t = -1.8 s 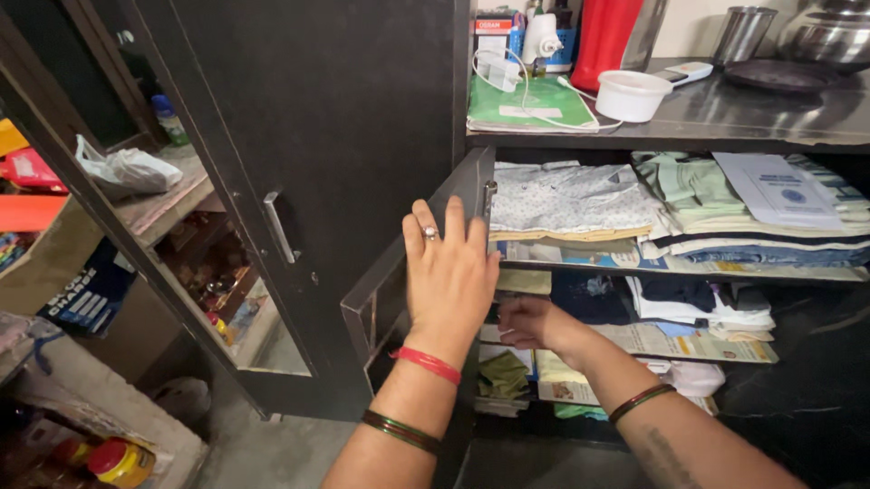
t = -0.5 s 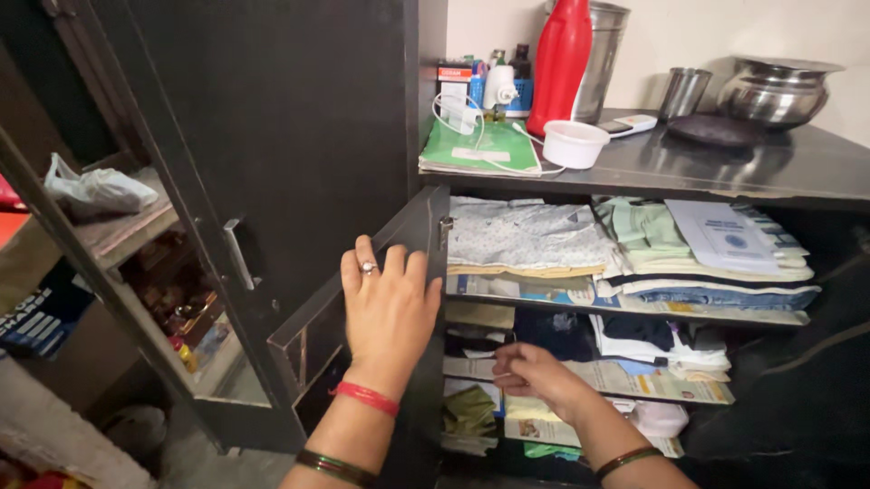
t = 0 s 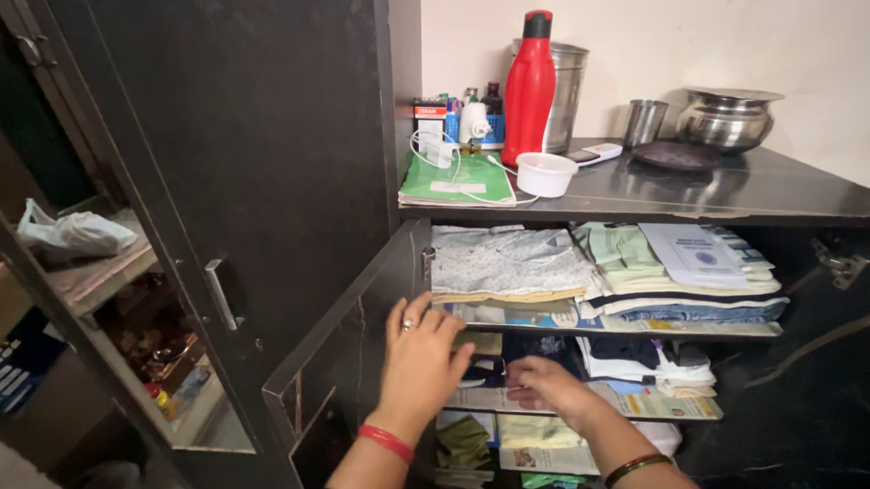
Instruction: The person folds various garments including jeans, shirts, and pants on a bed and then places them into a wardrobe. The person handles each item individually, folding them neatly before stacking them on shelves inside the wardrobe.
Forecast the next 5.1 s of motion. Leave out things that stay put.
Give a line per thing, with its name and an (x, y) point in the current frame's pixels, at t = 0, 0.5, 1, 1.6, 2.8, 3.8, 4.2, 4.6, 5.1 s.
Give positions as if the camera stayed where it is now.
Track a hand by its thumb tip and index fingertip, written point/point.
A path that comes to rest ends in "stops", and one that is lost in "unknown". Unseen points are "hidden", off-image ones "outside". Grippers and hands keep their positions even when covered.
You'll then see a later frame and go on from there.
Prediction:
left hand: (468, 347)/(462, 327) (482, 360)/(474, 343) (483, 335)/(475, 311) (475, 321)/(475, 292) (484, 341)/(471, 312) (491, 382)/(473, 360) (485, 385)/(466, 362) (483, 394)/(466, 370) (471, 420)/(451, 398)
right hand: (518, 375)/(509, 371) (507, 345)/(504, 338) (488, 339)/(493, 299) (505, 319)/(480, 287) (492, 269)/(489, 254) (493, 354)/(492, 332) (492, 359)/(490, 338) (495, 366)/(493, 335) (456, 401)/(450, 374)

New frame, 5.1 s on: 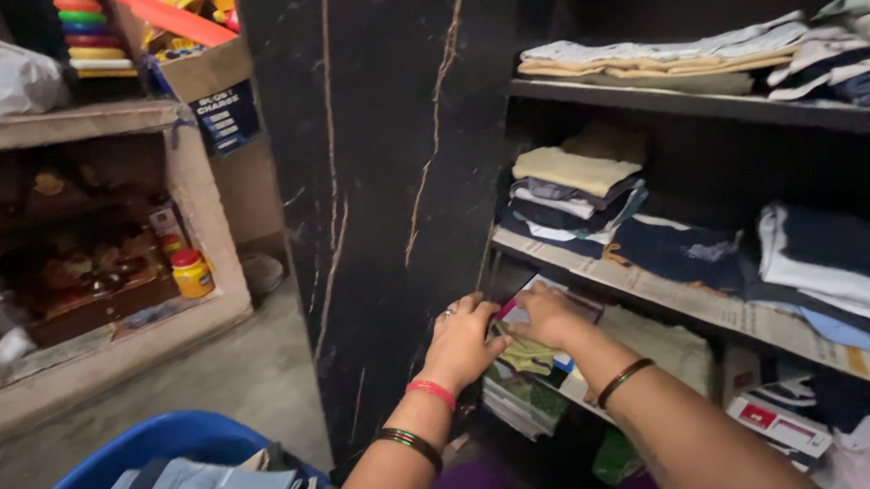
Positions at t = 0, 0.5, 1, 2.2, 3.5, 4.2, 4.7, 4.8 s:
navy and light blue garment: (211, 477) (211, 477) (211, 477) outside (325, 422) (350, 423) (391, 388) (392, 388)
left hand: (509, 341)/(497, 308) (418, 389)/(405, 358) (345, 464)/(301, 413) (288, 427)/(279, 434) (342, 344)/(357, 338) (343, 341)/(342, 321) (345, 357)/(343, 338) (348, 356)/(346, 339)
right hand: (511, 331)/(517, 304) (457, 367)/(460, 340) (400, 402)/(397, 369) (377, 414)/(380, 389) (344, 396)/(346, 331) (351, 363)/(344, 345) (387, 334)/(382, 326) (390, 333)/(385, 325)

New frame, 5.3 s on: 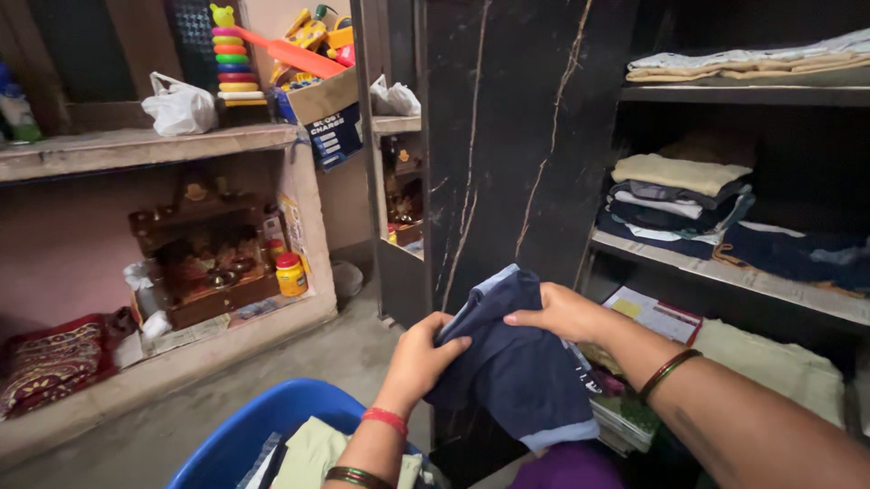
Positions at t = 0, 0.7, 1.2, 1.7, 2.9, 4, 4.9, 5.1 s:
navy and light blue garment: (514, 364) (556, 335) (626, 292) (721, 273) (772, 288) (708, 338) (710, 390) (715, 388)
left hand: (466, 342)/(458, 328) (485, 325)/(473, 307) (546, 268)/(541, 267) (650, 241)/(639, 234) (711, 279)/(717, 251) (639, 333)/(639, 297) (663, 364)/(656, 321) (650, 379)/(637, 344)
right hand: (508, 322)/(501, 318) (554, 297)/(545, 296) (622, 253)/(613, 256) (748, 235)/(730, 230) (805, 255)/(863, 208) (725, 318)/(722, 294) (739, 408)/(751, 384) (740, 414)/(748, 401)

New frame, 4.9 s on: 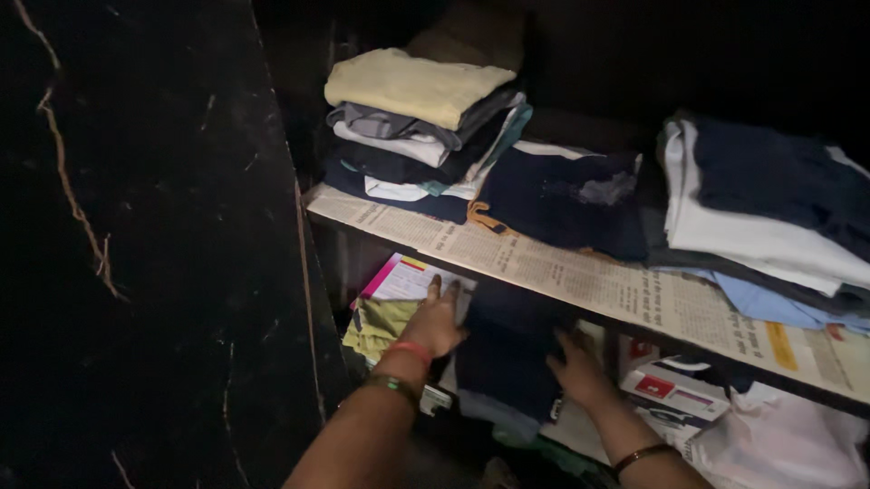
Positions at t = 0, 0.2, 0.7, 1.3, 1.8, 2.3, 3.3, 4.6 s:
navy and light blue garment: (510, 356) (515, 351) (529, 330) (517, 345) stops
left hand: (463, 335)/(454, 282) (452, 357)/(437, 315) (430, 365)/(419, 332) (307, 408)/(310, 380) (206, 466)/(217, 442) outside/(143, 484) outside outside
right hand: (547, 355)/(556, 324) (549, 360)/(556, 341) (474, 371)/(479, 355) (316, 425)/(322, 420) outside/(235, 475) outside outside outside

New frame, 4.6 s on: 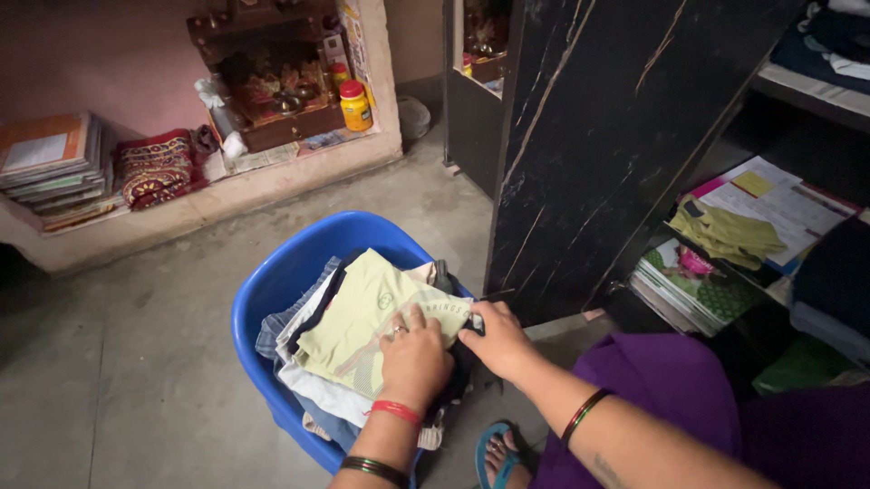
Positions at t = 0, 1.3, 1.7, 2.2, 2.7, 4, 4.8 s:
light green printed T-shirt: (378, 323) (369, 321) (376, 320) (376, 326) (376, 353) (812, 187) (810, 184)
left hand: (438, 351)/(430, 323) (332, 331)/(373, 306) (373, 344)/(393, 335) (376, 356)/(395, 342) (366, 382)/(352, 366) (662, 207)/(660, 128) (696, 190)/(703, 117)
right hand: (463, 334)/(473, 309) (398, 286)/(406, 273) (447, 336)/(447, 325) (469, 285)/(427, 304) (438, 330)/(446, 320) (772, 183)/(781, 116) (779, 186)/(784, 129)

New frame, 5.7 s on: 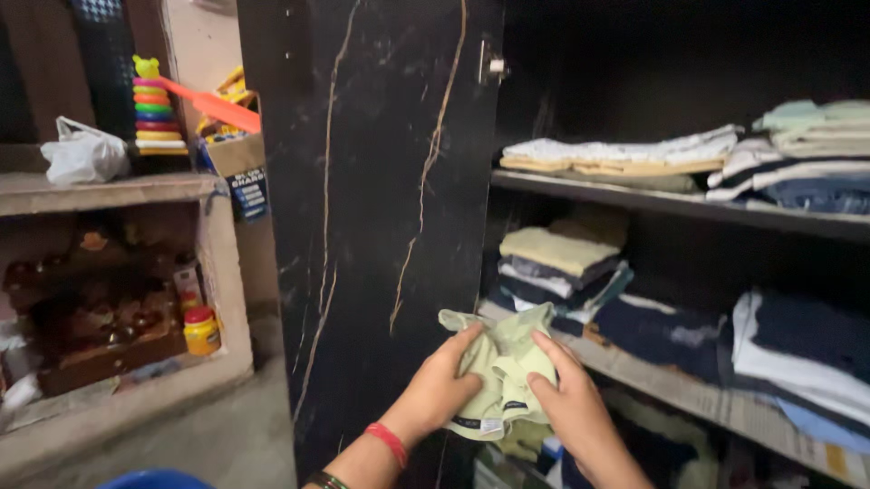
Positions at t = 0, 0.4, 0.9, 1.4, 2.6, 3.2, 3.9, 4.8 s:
light green printed T-shirt: (500, 369) (551, 291) (570, 241) (552, 248) (549, 247) (554, 246) (558, 233) (563, 231)
left hand: (475, 380)/(478, 326) (525, 296)/(534, 252) (535, 245)/(535, 214) (522, 237)/(532, 212) (521, 240)/(513, 230) (545, 242)/(521, 226) (550, 246)/(525, 224) (489, 339)/(492, 337)
right hand: (533, 379)/(536, 338) (580, 307)/(590, 273) (593, 264)/(604, 247) (580, 250)/(586, 230) (572, 259)/(573, 247) (588, 246)/(610, 242) (598, 255)/(611, 251) (525, 314)/(520, 310)

